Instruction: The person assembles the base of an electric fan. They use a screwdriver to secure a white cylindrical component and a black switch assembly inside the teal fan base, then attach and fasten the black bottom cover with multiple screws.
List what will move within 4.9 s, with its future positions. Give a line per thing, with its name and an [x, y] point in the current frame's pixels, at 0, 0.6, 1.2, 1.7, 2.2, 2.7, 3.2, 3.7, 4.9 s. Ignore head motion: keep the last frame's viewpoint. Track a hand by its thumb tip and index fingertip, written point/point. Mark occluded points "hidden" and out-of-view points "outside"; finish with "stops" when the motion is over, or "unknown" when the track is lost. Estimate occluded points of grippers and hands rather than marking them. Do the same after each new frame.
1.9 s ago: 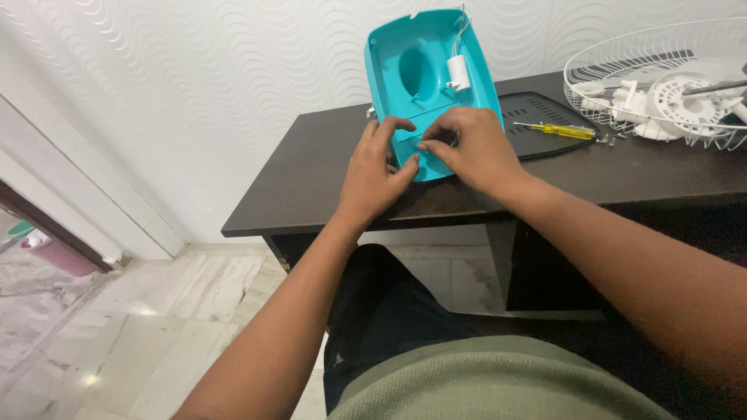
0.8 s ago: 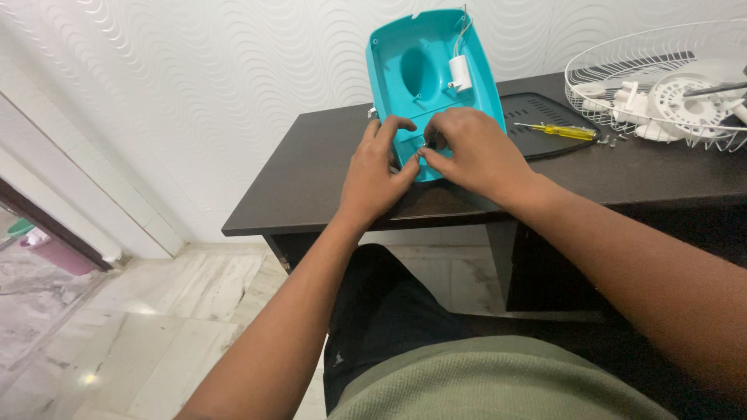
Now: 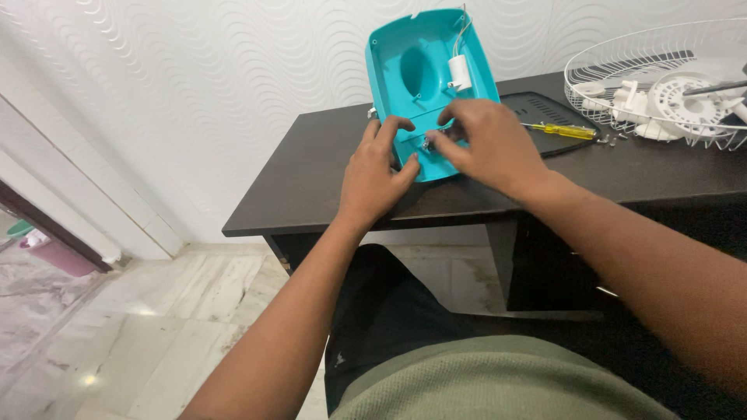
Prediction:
teal fan base: [433, 96] [427, 98] [426, 99] [427, 99] [423, 99] [421, 100] [421, 99] [421, 99] [414, 102]
yellow screwdriver: [559, 131] [543, 117] [463, 116] [447, 138] [422, 142] [435, 137] [428, 140] stops
small metal screw: [425, 146] [425, 146] [425, 146] [425, 146] [403, 147] stops
left hand: [417, 158]/[410, 127] [404, 157]/[400, 119] [396, 150]/[398, 122] [395, 150]/[396, 119] [391, 152]/[393, 117] [386, 154]/[391, 118] [388, 156]/[391, 119] [387, 156]/[391, 119] [387, 144]/[370, 109]
right hand: [437, 139]/[448, 130] [551, 126]/[550, 115] [445, 129]/[450, 107] [431, 149]/[433, 135] [427, 137]/[433, 130] [417, 148]/[435, 127] [426, 153]/[426, 129] [418, 151]/[426, 133] [421, 154]/[424, 138]

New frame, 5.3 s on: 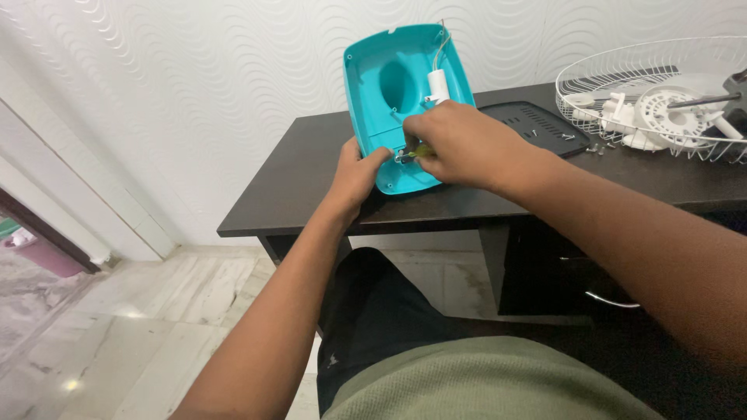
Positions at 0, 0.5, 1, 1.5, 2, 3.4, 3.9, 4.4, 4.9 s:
teal fan base: [410, 107] [408, 109] [395, 111] [392, 110] [392, 110] [378, 104] stops
yellow screwdriver: [421, 152] [405, 156] [411, 154] [399, 156] [415, 156] [463, 143] [537, 152] [551, 151] [569, 131]
small metal screw: [397, 157] [396, 159] [390, 158] [389, 157] [388, 157] [370, 151] stops
left hand: [389, 150]/[392, 145] [384, 152]/[388, 147] [372, 151]/[376, 146] [369, 151]/[368, 148] [368, 150]/[371, 146] [353, 148]/[346, 131] [430, 97]/[436, 59] [491, 127]/[512, 116] [507, 137]/[522, 131]
right hand: [413, 157]/[415, 145] [409, 162]/[422, 156] [411, 168]/[408, 145] [404, 165]/[417, 163] [407, 170]/[413, 152] [462, 150]/[467, 146] [528, 164]/[528, 153] [541, 163]/[530, 146] [556, 148]/[564, 133]

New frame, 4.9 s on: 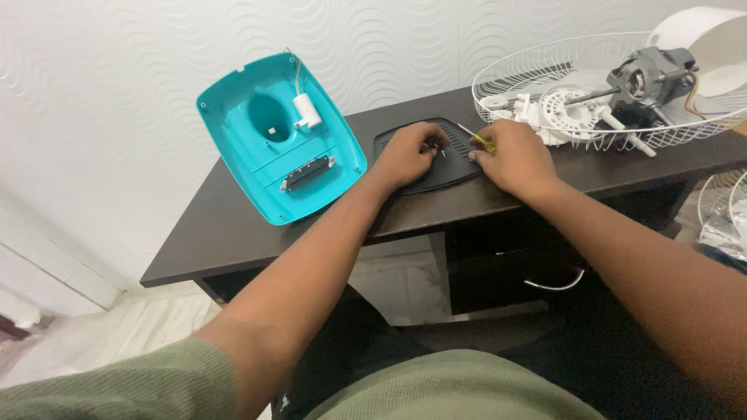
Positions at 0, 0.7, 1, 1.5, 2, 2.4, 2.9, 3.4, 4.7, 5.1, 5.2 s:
yellow screwdriver: [481, 141] [480, 142] [466, 142] [458, 147] [459, 140] [518, 120] [507, 105] [483, 128] [469, 98] [475, 114] [476, 116]
small metal screw: hidden [442, 155] hidden hidden hidden hidden hidden hidden [485, 145] stops
small metal screw: hidden hidden hidden hidden hidden hidden hidden hidden [460, 117] [479, 135] [480, 139]
left hand: [432, 151]/[444, 144] [437, 156]/[442, 149] [420, 153]/[432, 154] [423, 150]/[428, 150] [425, 151]/[426, 149] [430, 149]/[427, 146] [424, 148]/[428, 150] [421, 150]/[430, 150] [449, 141]/[441, 111] [456, 159]/[455, 147] [456, 157]/[453, 149]
right hand: [472, 157]/[478, 143] [468, 161]/[468, 150] [456, 161]/[455, 153] [448, 166]/[456, 156] [458, 155]/[464, 154] [502, 129]/[495, 129] [493, 127]/[492, 119] [499, 145]/[489, 142] [466, 117]/[468, 114] [484, 134]/[482, 125] [487, 139]/[482, 130]

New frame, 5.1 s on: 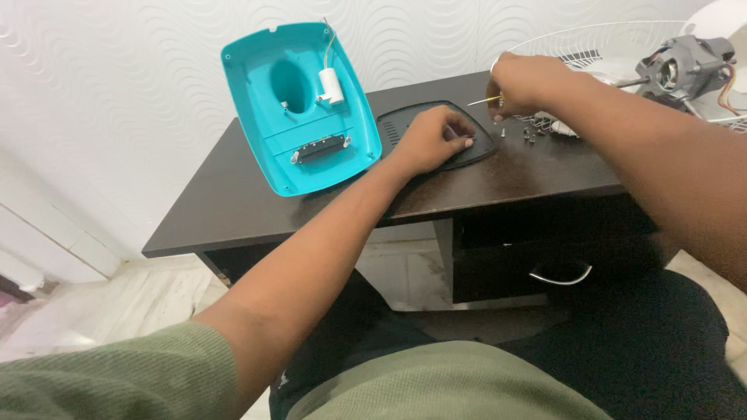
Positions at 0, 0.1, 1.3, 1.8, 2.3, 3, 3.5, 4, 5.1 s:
yellow screwdriver: [493, 99] [494, 101] [488, 97] [496, 79] [490, 75] [534, 80] [515, 100] [501, 83] [445, 163]
small metal screw: hidden hidden [453, 128] [463, 102] [465, 93] [513, 107] [509, 127] [508, 128] hidden
left hand: [469, 145]/[469, 133] [470, 143]/[468, 134] [459, 126]/[451, 123] [460, 97]/[464, 107] [461, 98]/[469, 99] [475, 127]/[476, 121] [476, 138]/[477, 132] [468, 126]/[468, 121] [314, 96]/[323, 77]
right hand: [501, 120]/[499, 111] [503, 126]/[498, 116] [476, 115]/[477, 107] [468, 103]/[472, 94] [469, 89]/[475, 87] [518, 113]/[518, 102] [515, 131]/[512, 118] [481, 100]/[484, 90] [432, 178]/[436, 167]

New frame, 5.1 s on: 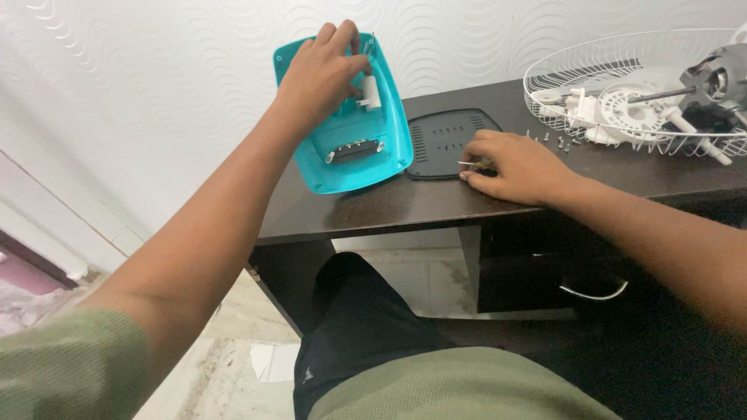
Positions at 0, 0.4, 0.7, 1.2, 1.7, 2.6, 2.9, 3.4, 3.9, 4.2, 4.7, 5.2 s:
teal fan base: [344, 114] [353, 115] [352, 117] [357, 117] [373, 107] [365, 106] [355, 103] [346, 109] [376, 102] [397, 102] [404, 172] [414, 174]
yellow screwdriver: [481, 165] [480, 166] [439, 128] [421, 127] [434, 124] [465, 172] [471, 160] [474, 148] [570, 57] [498, 120] [471, 137] [509, 107]
black bottom cover: [449, 142] [449, 142] [449, 142] [449, 142] [449, 142] [452, 137] [457, 134] [458, 117] [489, 20] [460, 27] [400, 82] [402, 90]
white cylindrical capacitor: [370, 92] [382, 95] [382, 99] [387, 99] [378, 88] [369, 85] [354, 84] [343, 89] [372, 81] [394, 77] hidden hidden
left hand: [351, 95]/[362, 76] [363, 102]/[355, 92] [367, 108]/[376, 76] [373, 88]/[372, 79] [352, 93]/[351, 90] [323, 98]/[308, 92] [309, 97]/[324, 107] [298, 101]/[296, 115] [349, 113]/[338, 107] [371, 102]/[365, 101] [383, 109]/[379, 106] [382, 108]/[375, 103]
right hand: [467, 179]/[471, 168] [464, 180]/[471, 170] [417, 132]/[424, 126] [411, 139]/[417, 139] [423, 135]/[426, 130] [467, 181]/[467, 164] [469, 171]/[478, 147] [477, 139]/[476, 128] [535, 49]/[544, 50] [495, 78]/[499, 83] [445, 120]/[454, 135] [482, 115]/[480, 113]

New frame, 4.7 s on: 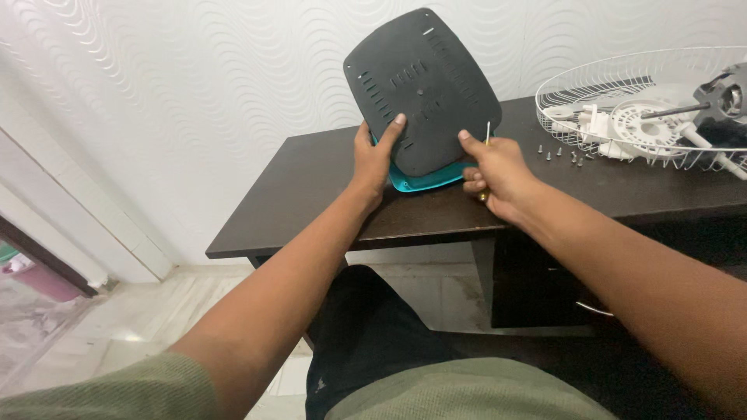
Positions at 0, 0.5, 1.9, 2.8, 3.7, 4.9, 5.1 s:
teal fan base: [420, 180] [430, 181] hidden [379, 148] [361, 107] [427, 64] [423, 69]
yellow screwdriver: [487, 146] [524, 116] [526, 128] [530, 126] [532, 126] [514, 96] [520, 77]
black bottom cover: [423, 92] [424, 99] [427, 108] [436, 104] [426, 113] [434, 118] [430, 119]
left hand: [401, 118]/[395, 116] [400, 118]/[392, 113] [393, 115]/[392, 112] [383, 114]/[389, 116] [381, 113]/[392, 132] [400, 131]/[386, 92] [395, 134]/[383, 96]
right hand: [460, 129]/[470, 144] [497, 124]/[495, 122] [491, 139]/[498, 136] [503, 132]/[504, 139] [494, 143]/[502, 140] [471, 118]/[481, 80] [476, 99]/[477, 55]

